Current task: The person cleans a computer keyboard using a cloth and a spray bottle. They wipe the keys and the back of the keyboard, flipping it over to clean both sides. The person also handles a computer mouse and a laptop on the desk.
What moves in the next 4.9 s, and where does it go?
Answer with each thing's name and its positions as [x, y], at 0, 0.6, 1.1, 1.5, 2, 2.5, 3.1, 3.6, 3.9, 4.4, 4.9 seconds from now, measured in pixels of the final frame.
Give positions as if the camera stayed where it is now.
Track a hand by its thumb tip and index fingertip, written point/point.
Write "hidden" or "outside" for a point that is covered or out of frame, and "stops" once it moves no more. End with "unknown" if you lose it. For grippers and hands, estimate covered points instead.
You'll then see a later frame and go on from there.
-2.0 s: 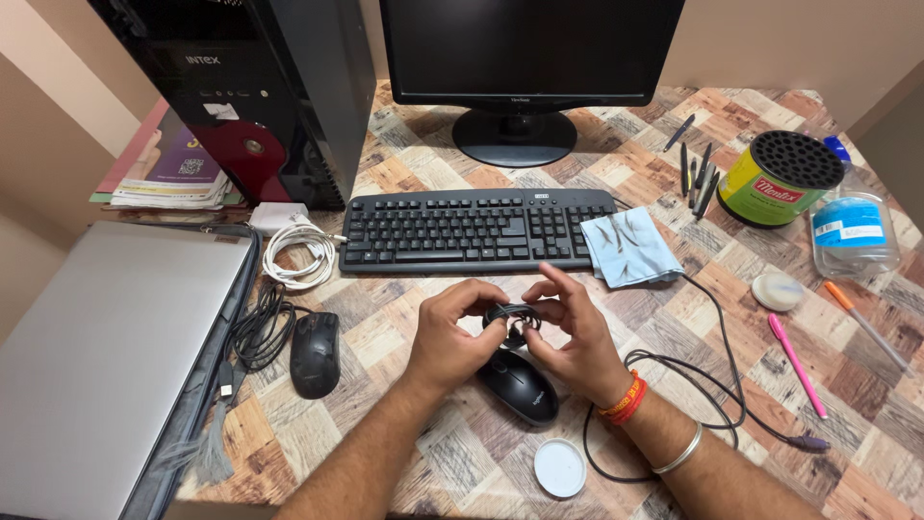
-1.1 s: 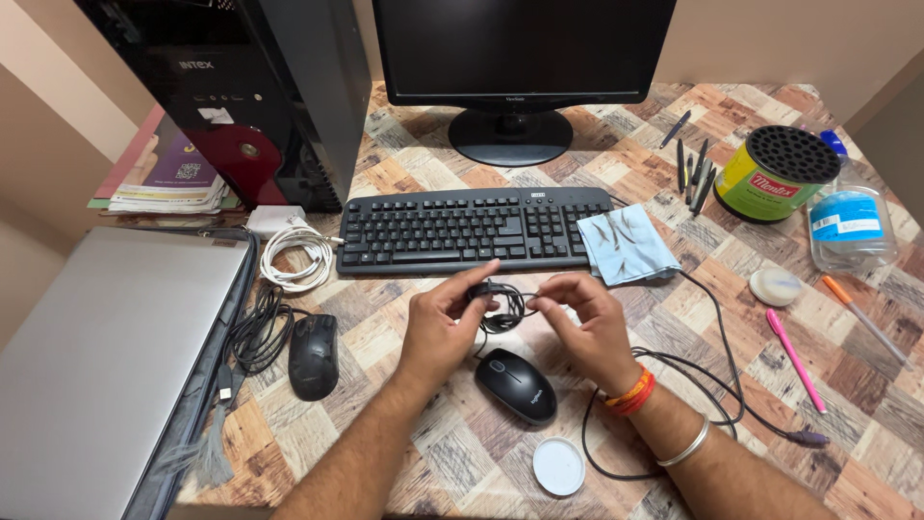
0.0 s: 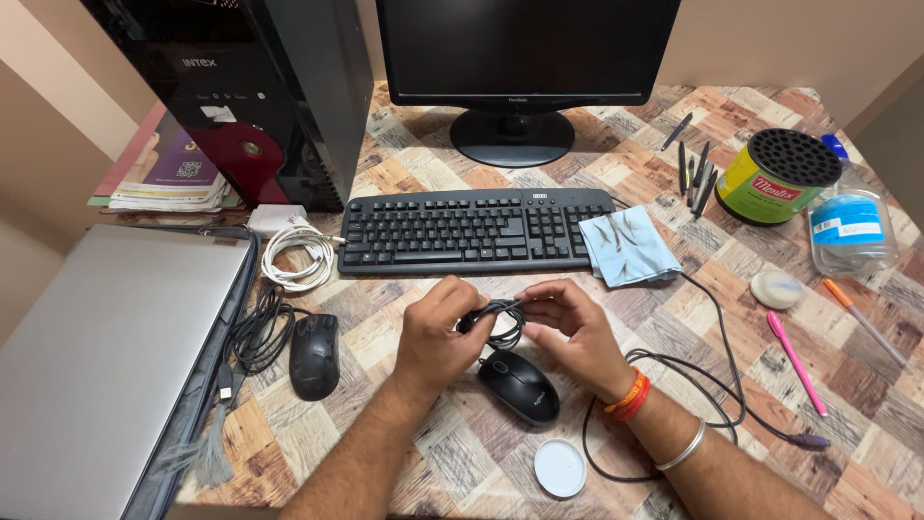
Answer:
black Logitech wired mouse: [520, 387] [532, 383] [537, 385] [538, 385] [539, 388] [538, 388] [538, 382] [538, 386] [536, 383] [526, 354] [493, 353]
left hand: [487, 311]/[482, 306] [524, 331]/[511, 304] [513, 325]/[502, 293] [523, 351]/[524, 305] [519, 336]/[526, 311] [504, 306]/[505, 283] [481, 287]/[492, 266] [496, 290]/[483, 248] [473, 274]/[481, 266] [493, 344]/[493, 314] [493, 382]/[471, 279]
right hand: [528, 329]/[527, 293] [535, 324]/[537, 280] [541, 321]/[529, 301] [545, 314]/[539, 285] [516, 359]/[514, 292] [522, 326]/[527, 314] [544, 302]/[538, 275] [527, 353]/[529, 322] [525, 403]/[538, 325] [532, 379]/[502, 292] [492, 376]/[495, 317]

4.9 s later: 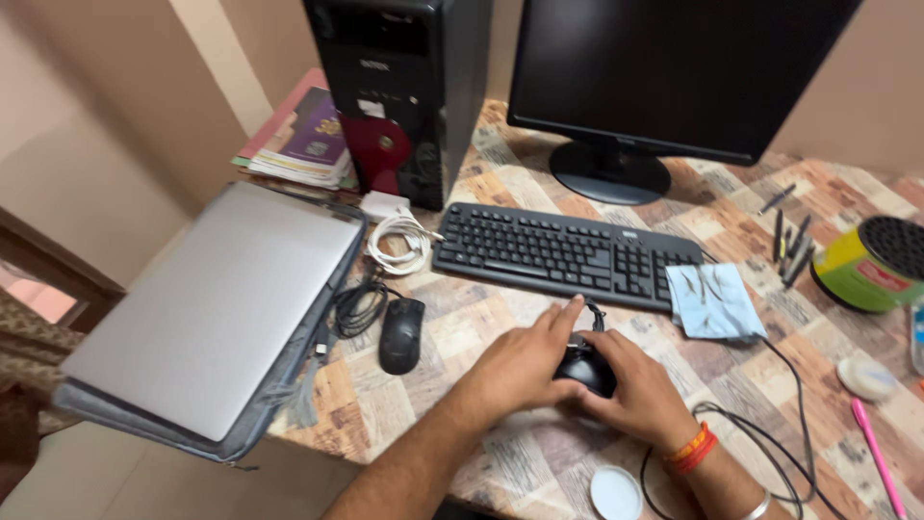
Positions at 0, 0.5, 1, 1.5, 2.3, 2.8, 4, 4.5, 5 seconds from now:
black Logitech wired mouse: [585, 368] [481, 324] [420, 343] [427, 336] [436, 336] stops
light blue cloth: [713, 300] [713, 300] [713, 300] [713, 300] [683, 288] [654, 308] [597, 318] [604, 328] [624, 331]
white round lid: [615, 493] [615, 493] [615, 493] [615, 493] [621, 475] [602, 363] [572, 342] [595, 361] [620, 381]
worn dark grey wired mouse: [401, 335] [393, 320] [383, 322] [393, 317] [404, 320] stops
left hand: [578, 395]/[574, 296] [436, 352]/[413, 301] [410, 357]/[415, 319] [440, 364]/[435, 319] [611, 494]/[642, 458] [586, 376]/[574, 366] [610, 407]/[613, 397] [604, 385]/[623, 359] [617, 419]/[618, 376]
right hand: [573, 391]/[585, 336] [464, 340]/[485, 301] [442, 367]/[431, 292] [533, 373]/[518, 324] [668, 323]/[682, 302] [665, 338]/[676, 308] [648, 349]/[650, 318] [643, 341]/[653, 315] [666, 331]/[672, 325]

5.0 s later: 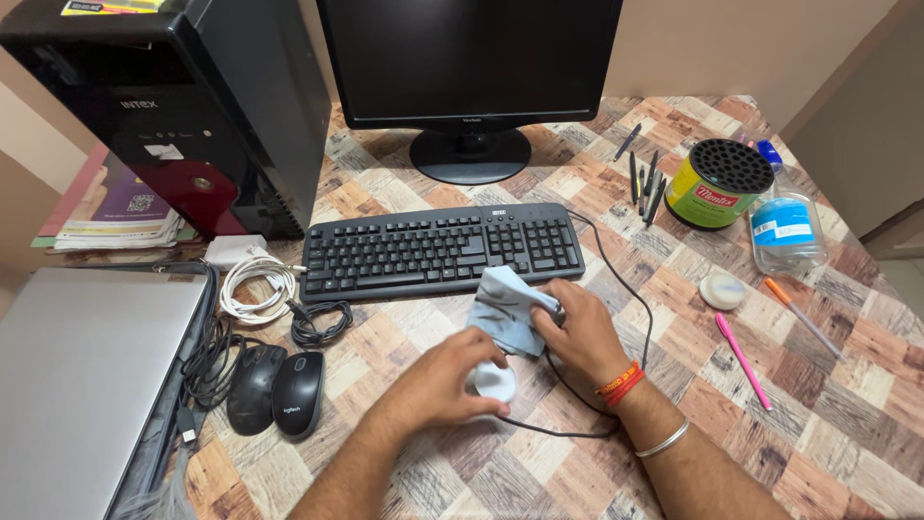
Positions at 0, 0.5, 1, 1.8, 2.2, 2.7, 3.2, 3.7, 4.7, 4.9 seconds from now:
black keyboard: [442, 253] [442, 253] [442, 253] [486, 262] [521, 337] [521, 361] [521, 372] [525, 380] stops
light blue cloth: [513, 309] [533, 322] [524, 330] [503, 329] [572, 390] [472, 372] [501, 374] [506, 382] [426, 442] [427, 442]
white round lid: [492, 383] [610, 410] [676, 387] stops
left hand: [503, 419]/[498, 371] [580, 431]/[591, 414] [564, 420]/[567, 407] [462, 330]/[463, 292] [496, 419]/[507, 382] [477, 451]/[455, 374] [467, 475]/[404, 372] [466, 487]/[415, 390] [449, 515]/[403, 394] [450, 514]/[402, 392]
right hand: [536, 309]/[542, 300] [557, 306]/[546, 279] [545, 311]/[546, 292] [514, 309]/[519, 289] [580, 355]/[577, 333] [506, 408]/[491, 365] [540, 405]/[513, 368] [549, 418]/[507, 366] [450, 503]/[405, 461] [446, 507]/[416, 463]

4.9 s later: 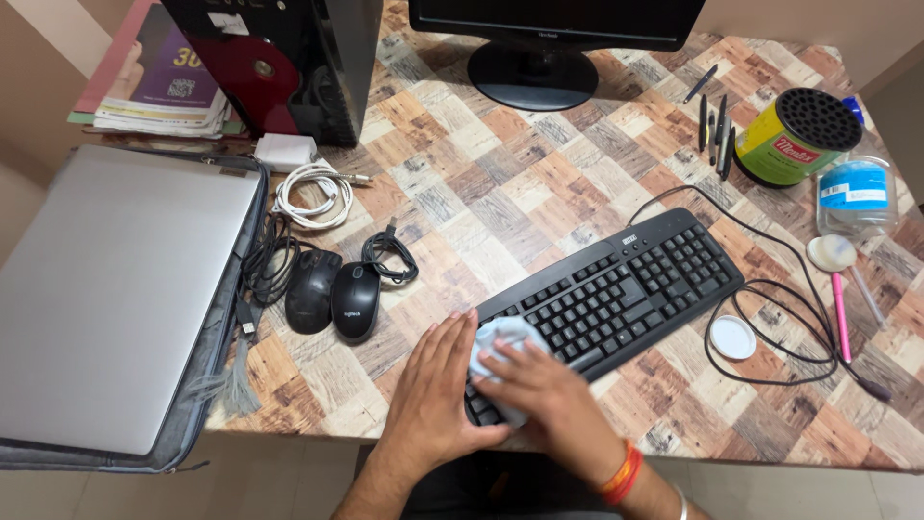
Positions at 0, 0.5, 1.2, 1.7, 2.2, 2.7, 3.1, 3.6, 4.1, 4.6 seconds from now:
black keyboard: [592, 311] [590, 309] [588, 314] [588, 314] [583, 320] [581, 313] [578, 312] [587, 306] [589, 311] [552, 317]
light blue cloth: [505, 357] [548, 311] [546, 335] [567, 353] [525, 373] [484, 383] [489, 383] [562, 364] [593, 349] [572, 369]
left hand: [502, 428]/[466, 310] [513, 429]/[463, 311] [513, 430]/[463, 310] [514, 429]/[463, 309] [501, 437]/[441, 312] [470, 404]/[422, 302] [476, 420]/[424, 301] [504, 418]/[457, 296] [496, 423]/[467, 284] [503, 437]/[479, 288]
right hand: [500, 421]/[477, 378] [548, 358]/[516, 307] [548, 376]/[514, 328] [583, 392]/[540, 354] [524, 418]/[493, 372] [494, 433]/[450, 399] [495, 427]/[457, 389] [579, 419]/[535, 362] [616, 398]/[571, 347] [596, 372]/[570, 335]

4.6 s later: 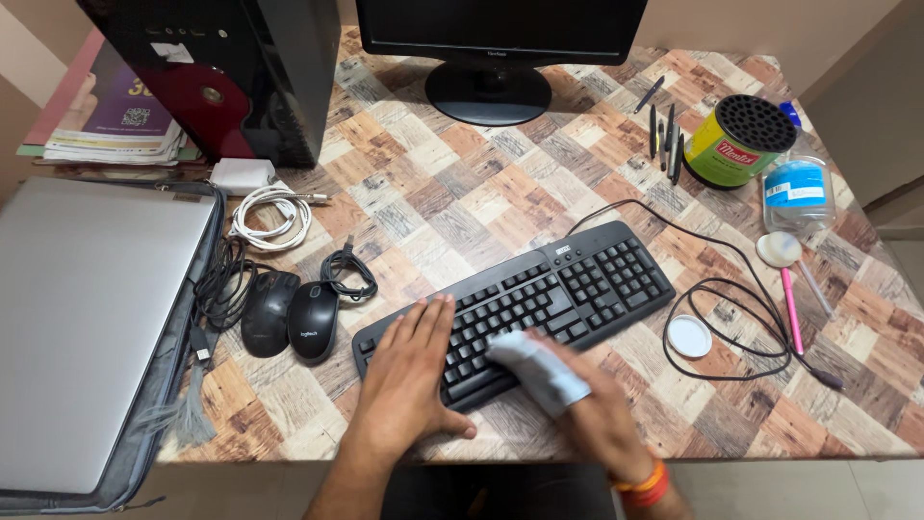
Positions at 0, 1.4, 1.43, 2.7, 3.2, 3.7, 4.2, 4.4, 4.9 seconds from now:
black keyboard: [515, 319] [498, 339] [498, 339] [481, 357] stops
light blue cloth: [539, 370] [501, 370] [502, 369] [512, 366] [531, 357] [533, 342] [522, 389] [583, 332] [516, 356]
left hand: [472, 440]/[445, 294] [468, 425]/[448, 305] [469, 427]/[448, 306] [482, 430]/[465, 304] [477, 432]/[459, 306] [477, 441]/[461, 309] [474, 437]/[458, 309] [498, 430]/[458, 302] [495, 432]/[463, 303]
right hand: [561, 371]/[535, 336] [498, 423]/[469, 389] [504, 423]/[474, 388] [520, 426]/[482, 381] [537, 412]/[499, 357] [540, 392]/[509, 331] [557, 422]/[510, 378] [596, 337]/[580, 299] [523, 406]/[479, 366]

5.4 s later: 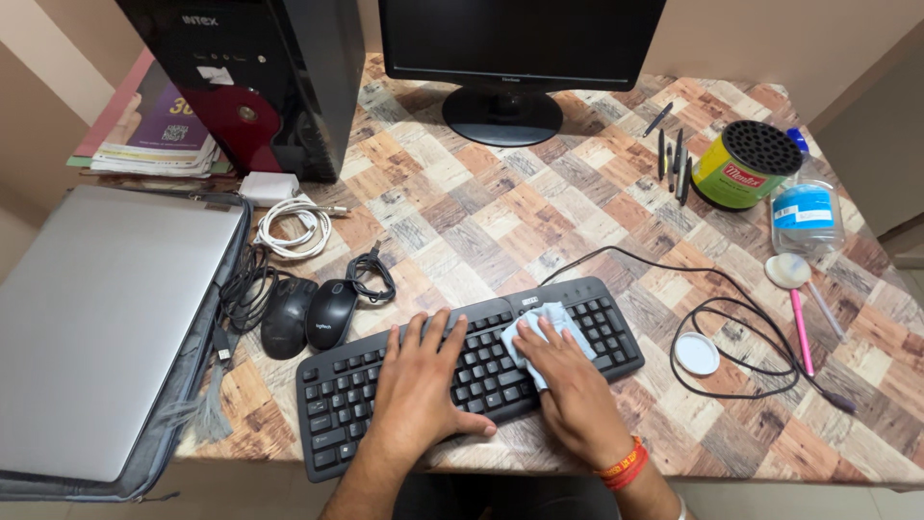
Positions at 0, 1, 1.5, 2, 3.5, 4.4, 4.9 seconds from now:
black keyboard: [471, 373] [467, 378] [466, 379] [461, 382] [454, 388] [440, 400] [445, 400]
light blue cloth: [547, 341] [568, 347] [575, 386] [569, 392] [613, 393] [622, 389] [589, 355]
left hand: [490, 439]/[462, 314] [523, 443]/[516, 320] [525, 445]/[514, 322] [518, 443]/[514, 322] [553, 437]/[538, 327] [566, 449]/[550, 326] [569, 450]/[531, 309]
right hand: [556, 391]/[516, 337] [560, 399]/[534, 338] [580, 448]/[542, 385] [580, 449]/[535, 397] [643, 447]/[602, 388] [642, 429]/[614, 379] [586, 416]/[558, 361]

